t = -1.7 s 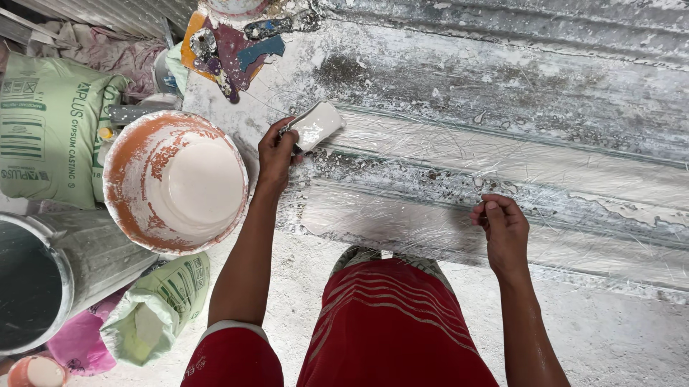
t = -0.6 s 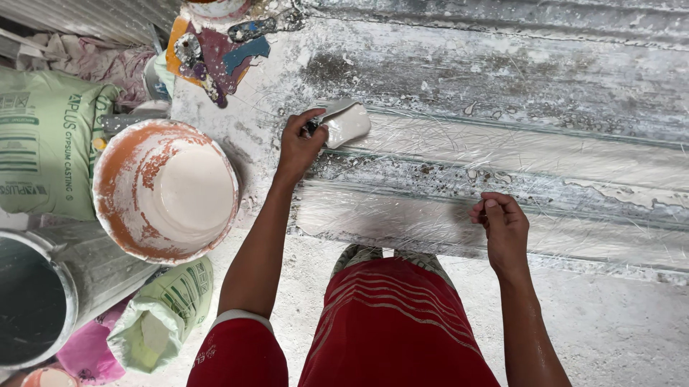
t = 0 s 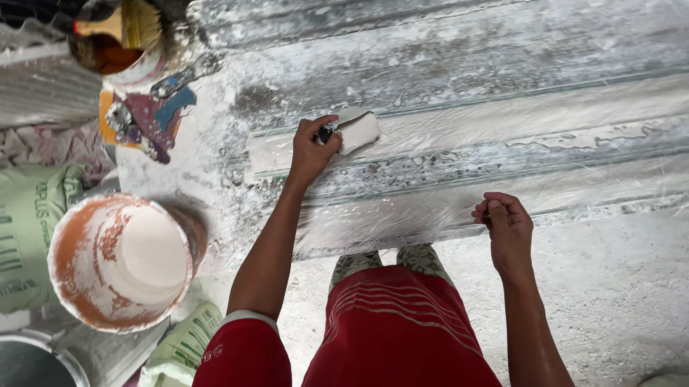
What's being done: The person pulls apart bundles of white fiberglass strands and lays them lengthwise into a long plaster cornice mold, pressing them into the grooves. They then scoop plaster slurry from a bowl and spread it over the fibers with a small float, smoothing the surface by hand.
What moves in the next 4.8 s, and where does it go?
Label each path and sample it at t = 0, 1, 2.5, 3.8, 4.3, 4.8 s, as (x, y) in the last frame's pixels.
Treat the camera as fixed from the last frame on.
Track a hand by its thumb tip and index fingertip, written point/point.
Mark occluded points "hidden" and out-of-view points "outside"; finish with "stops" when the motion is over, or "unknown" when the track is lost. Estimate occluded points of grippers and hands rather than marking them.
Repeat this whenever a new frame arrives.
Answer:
small plaster scoop with black handle: (353, 131) (551, 92) outside outside outside outside
left hand: (338, 135)/(336, 118) (537, 93)/(540, 75) outside outside outside outside
right hand: (493, 202)/(485, 197) outside outside outside outside outside

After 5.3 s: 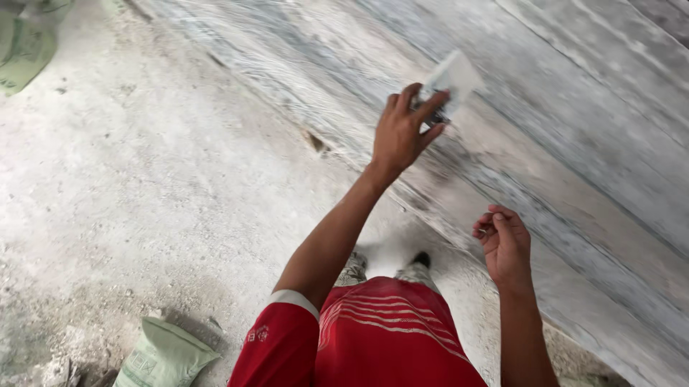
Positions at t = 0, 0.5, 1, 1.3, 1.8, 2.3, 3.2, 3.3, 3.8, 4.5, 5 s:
small plaster scoop with black handle: (450, 85) (337, 10) outside outside outside outside outside outside outside outside outside
left hand: (440, 126)/(443, 93) (338, 53)/(339, 18) outside outside outside outside outside outside outside outside outside
right hand: (500, 217)/(493, 211) (389, 91)/(385, 85) outside outside outside outside outside outside (193, 53)/(202, 52) (148, 72)/(162, 73) (136, 96)/(152, 98)

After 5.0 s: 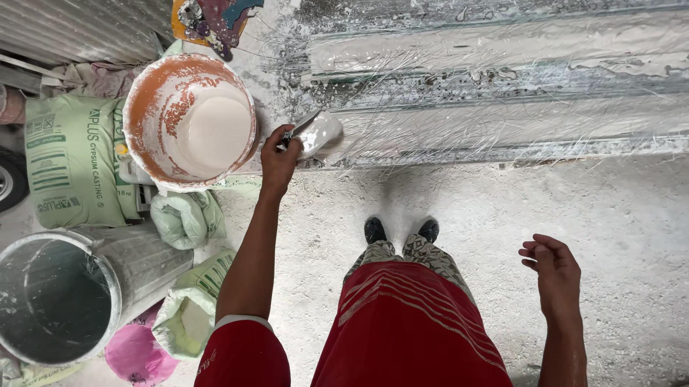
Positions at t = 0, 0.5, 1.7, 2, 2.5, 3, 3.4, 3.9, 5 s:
small plaster scoop with black handle: (315, 134) (366, 123) outside outside outside outside outside outside outside
left hand: (297, 140)/(295, 128) (348, 125)/(346, 110) (686, 94)/(687, 76) outside outside outside outside outside outside
right hand: (540, 247)/(536, 237) (555, 259)/(549, 250) outside outside outside outside outside outside outside

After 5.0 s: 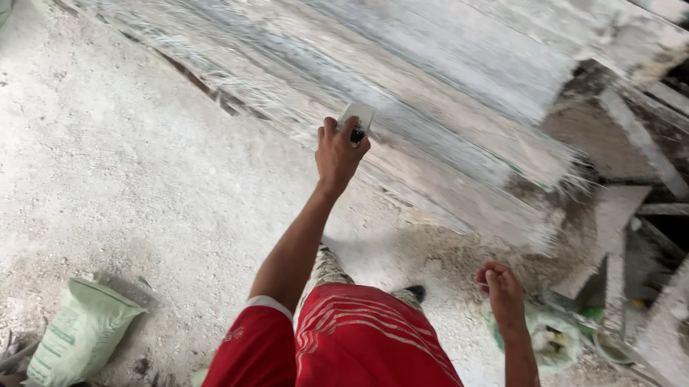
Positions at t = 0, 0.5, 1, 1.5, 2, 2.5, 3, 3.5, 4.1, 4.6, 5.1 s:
small plaster scoop with black handle: (356, 120) (261, 62) (162, 19) outside outside outside outside outside outside outside outside
left hand: (365, 141)/(356, 120) (270, 85)/(259, 62) (171, 37)/(153, 15) outside outside outside outside outside outside outside outside
right hand: (487, 267)/(481, 259) (364, 202)/(362, 196) (262, 110)/(259, 111) (210, 31)/(205, 30) (139, 12)/(137, 13) outside outside outside outside outside outside

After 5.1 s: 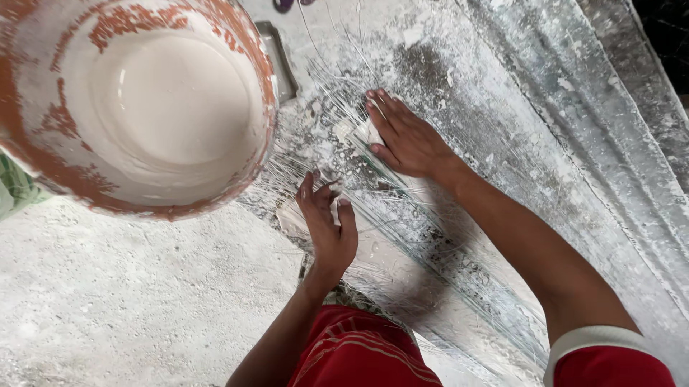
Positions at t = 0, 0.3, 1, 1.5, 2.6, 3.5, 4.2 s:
left hand: (343, 199)/(308, 171) (335, 232)/(308, 209) (476, 374)/(476, 377) outside outside outside outside
right hand: (368, 144)/(369, 99) (399, 173)/(398, 131) (510, 284)/(508, 248) (585, 344)/(586, 314) outside outside outside

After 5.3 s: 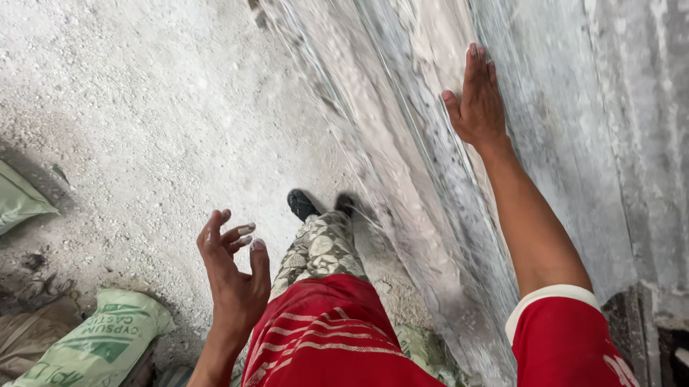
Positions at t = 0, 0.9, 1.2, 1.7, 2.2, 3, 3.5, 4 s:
left hand: (258, 243)/(218, 212) outside outside outside outside outside outside outside
right hand: (443, 90)/(472, 47) outside outside outside outside outside outside outside

